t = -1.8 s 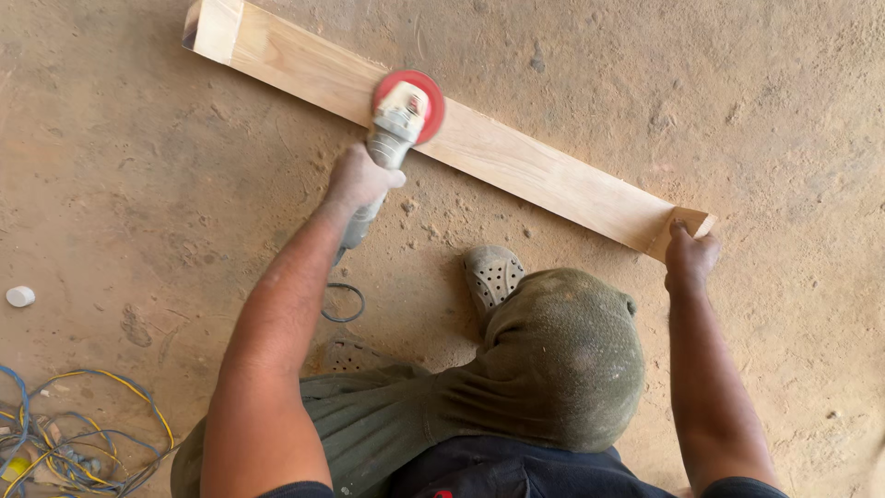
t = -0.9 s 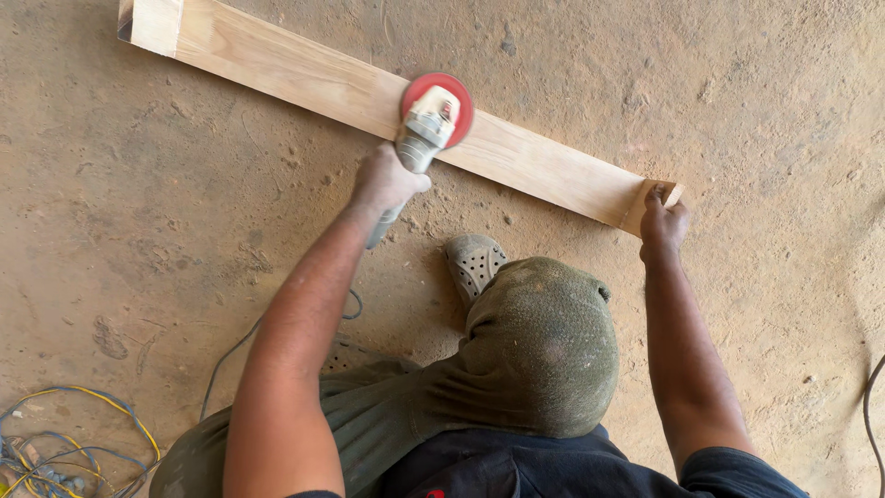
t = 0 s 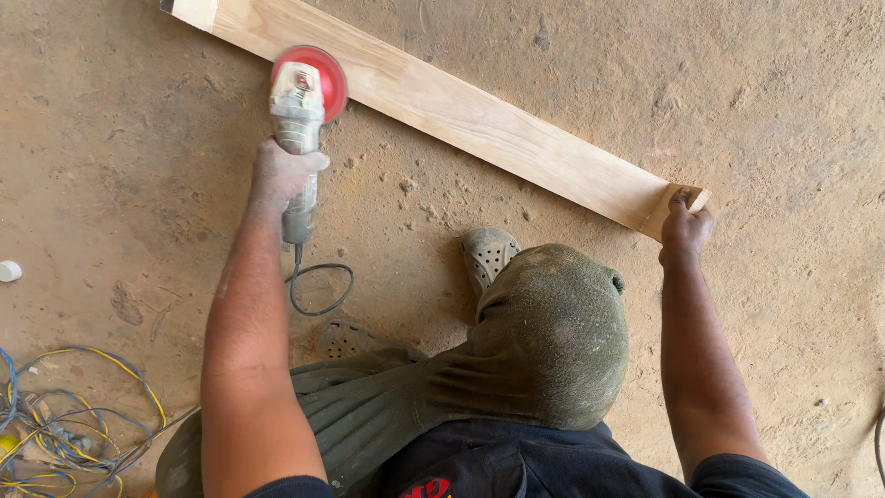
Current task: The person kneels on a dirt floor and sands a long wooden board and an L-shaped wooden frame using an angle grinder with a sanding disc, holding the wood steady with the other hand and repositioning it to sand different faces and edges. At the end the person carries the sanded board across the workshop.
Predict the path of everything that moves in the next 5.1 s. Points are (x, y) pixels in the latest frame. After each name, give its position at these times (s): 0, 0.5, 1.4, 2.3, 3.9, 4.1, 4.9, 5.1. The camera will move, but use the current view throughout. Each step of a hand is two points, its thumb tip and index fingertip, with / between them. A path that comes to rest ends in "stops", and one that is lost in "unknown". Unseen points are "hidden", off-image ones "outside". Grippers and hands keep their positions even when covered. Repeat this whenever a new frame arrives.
angle grinder with red sanding disc: (299, 127) (395, 154) (402, 131) (271, 171) (286, 154) (327, 150) (404, 140) (406, 140)
long wooden board with end pieces: (436, 105) (445, 107) (443, 105) (429, 93) hidden hidden hidden (556, 27)
left hand: (324, 163)/(307, 149) (399, 197)/(379, 170) (410, 173)/(384, 144) (305, 186)/(291, 179) (325, 179)/(301, 165) (360, 185)/(338, 166) (418, 176)/(395, 155) (416, 181)/(394, 158)
right hand: (681, 187)/(678, 197) (689, 187)/(687, 198) (687, 192)/(685, 202) (493, 161)/(521, 86) unknown

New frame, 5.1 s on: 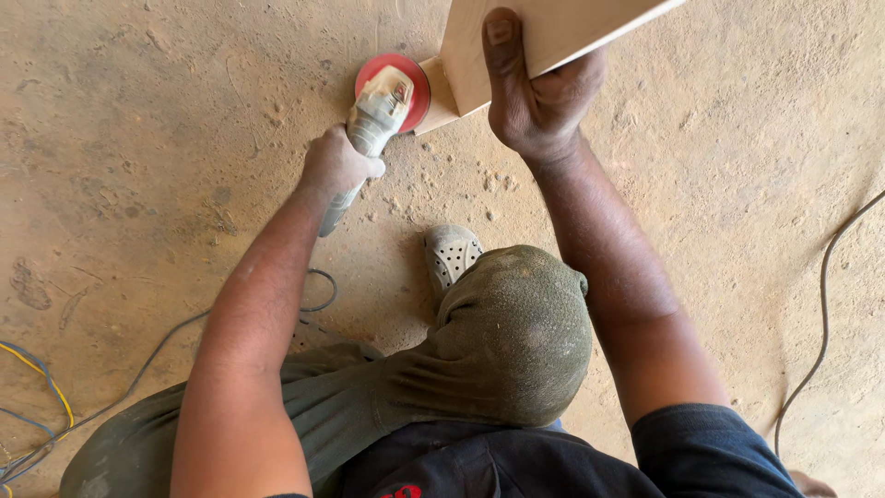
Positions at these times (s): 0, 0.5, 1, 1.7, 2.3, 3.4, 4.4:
angle grinder with red sanding disc: (371, 130) (352, 126) (368, 150) (359, 143) (385, 114) (363, 138) (228, 74)
long wooden board with end pieces: (532, 28) (553, 29) (557, 22) (568, 23) (574, 26) (561, 22) (668, 109)
left hand: (380, 173)/(357, 147) (365, 170)/(341, 143) (369, 192)/(349, 159) (367, 186)/(340, 155) (393, 157)/(370, 133) (372, 182)/(348, 155) (273, 114)/(244, 92)
right hand: (508, 26)/outside (520, 33)/(549, 0) (527, 29)/outside (524, 35)/(565, 0) (527, 36)/(571, 5) (529, 30)/outside (688, 110)/(688, 93)

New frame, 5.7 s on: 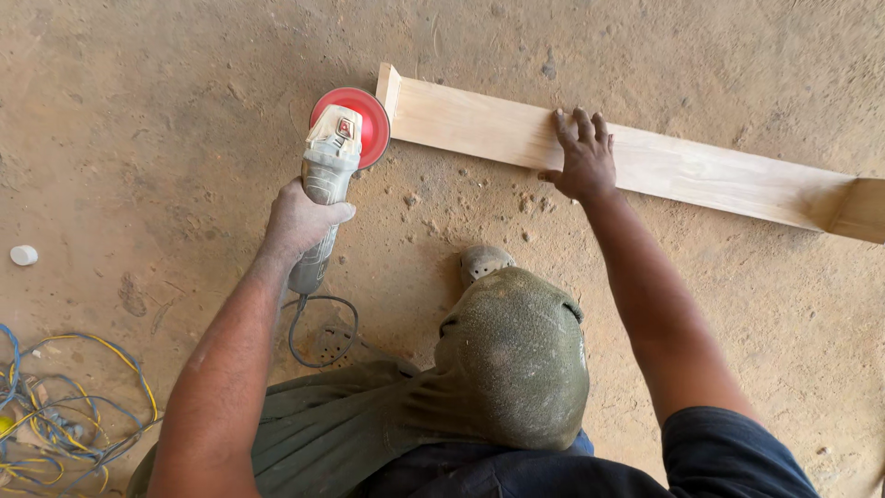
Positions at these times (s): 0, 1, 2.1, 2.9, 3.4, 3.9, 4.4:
angle grinder with red sanding disc: (329, 177) (332, 168) (343, 141) (336, 172) (332, 166) (266, 218) (223, 238)
long wooden board with end pieces: (629, 159) (630, 160) (629, 160) (628, 161) (630, 160) (632, 149) (661, 111)
left hand: (349, 212)/(324, 192) (348, 208)/(324, 185) (360, 181)/(332, 157) (350, 211)/(328, 190) (345, 209)/(325, 185) (292, 250)/(275, 232) (260, 266)/(241, 247)
right hand: (538, 181)/(558, 110) (542, 184)/(560, 114) (541, 182)/(559, 111) (540, 183)/(558, 113) (540, 183)/(559, 112) (567, 188)/(566, 108) (623, 119)/(596, 95)

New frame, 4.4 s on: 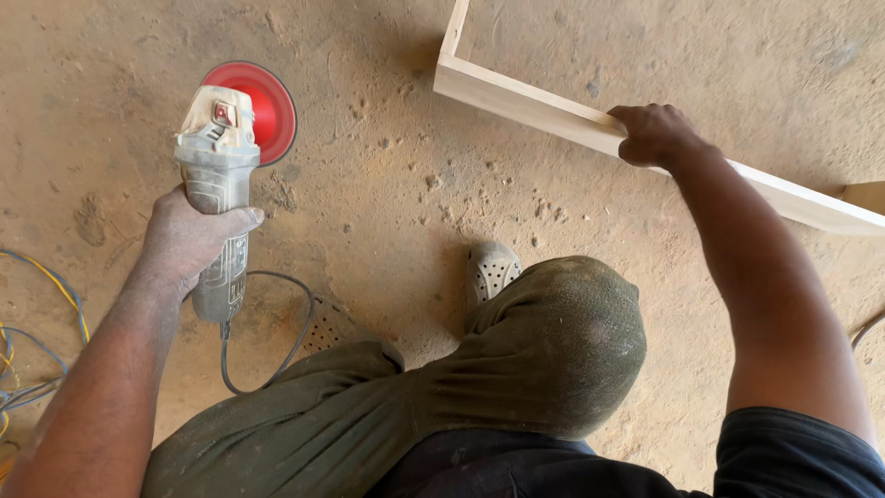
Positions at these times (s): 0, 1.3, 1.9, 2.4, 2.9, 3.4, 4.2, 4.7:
angle grinder with red sanding disc: (220, 180) (317, 155) (400, 175) (412, 190) (408, 165) (408, 188) (408, 143) (411, 161)
long wooden board with end pieces: (664, 152) (646, 97) (645, 119) (640, 115) stops
left hand: (257, 219)/(236, 195) (345, 193)/(344, 172) (404, 227)/(417, 210) (414, 237)/(430, 215) (412, 214)/(428, 194) (412, 238)/(427, 216) (416, 196)/(426, 175) (417, 213)/(430, 185)
right hand: (629, 152)/(608, 124) (618, 149)/(626, 25) (617, 176)/(616, 51) (612, 173)/(612, 47) (613, 175)/(610, 52) (614, 173)/(611, 52) (611, 181)/(610, 58) (612, 172)/(608, 55)

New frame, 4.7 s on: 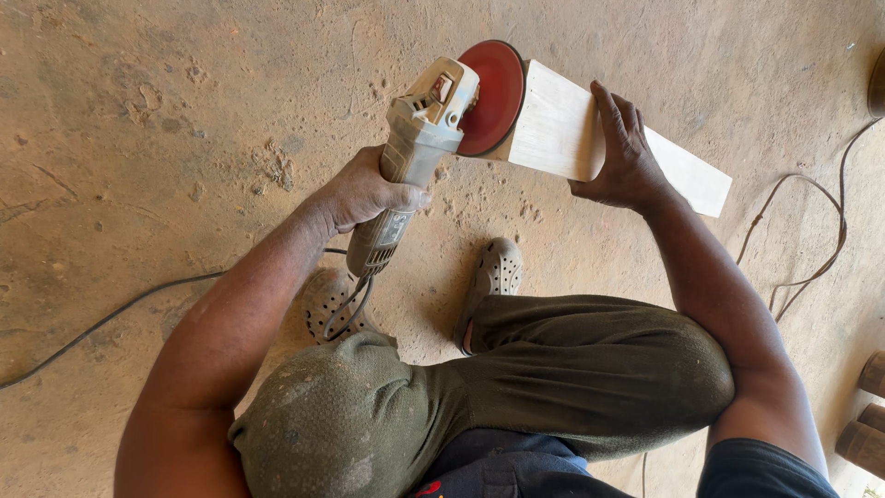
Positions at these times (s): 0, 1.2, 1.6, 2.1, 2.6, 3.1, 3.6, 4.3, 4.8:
angle grinder with red sanding disc: (415, 151) (396, 180) (370, 163) (411, 173) (407, 157) (405, 155) (408, 149) (411, 133) (387, 152)
left hand: (425, 203)/(425, 178) (407, 224)/(402, 199) (390, 206)/(385, 189) (417, 224)/(418, 202) (420, 209)/(419, 184) (421, 205)/(416, 179) (421, 200)/(419, 174) (425, 186)/(420, 158) (402, 193)/(397, 176)

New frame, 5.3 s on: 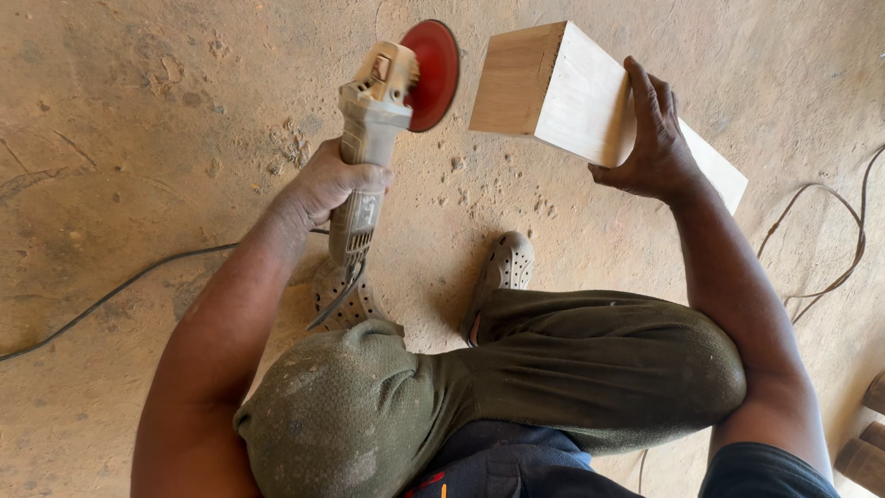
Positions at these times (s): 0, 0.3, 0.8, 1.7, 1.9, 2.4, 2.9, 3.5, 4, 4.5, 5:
angle grinder with red sanding disc: (371, 136) (411, 146) (416, 157) (376, 153) (393, 141) (412, 142) (404, 149) (305, 157) (308, 150) (311, 134) (304, 173)
long wooden board with end pieces: (626, 122) (623, 116) (623, 116) (620, 120) (616, 119) (609, 126) (607, 128) (578, 146) (578, 154) (575, 160) (572, 160)
left hand: (389, 180)/(386, 166) (420, 199)/(421, 179) (424, 205)/(424, 188) (392, 194)/(389, 178) (405, 191)/(402, 173) (421, 192)/(421, 174) (416, 198)/(414, 181) (329, 204)/(319, 185) (333, 190)/(313, 169) (333, 177)/(310, 154) (325, 212)/(301, 192)
right hand: (594, 171)/(630, 65) (593, 167)/(625, 58) (591, 166)/(624, 57) (588, 166)/(621, 60) (581, 167)/(613, 62) (573, 172)/(598, 69) (572, 173)/(597, 70) (494, 173)/(501, 78) (481, 183)/(497, 85) (498, 187)/(519, 97) (497, 188)/(519, 100)

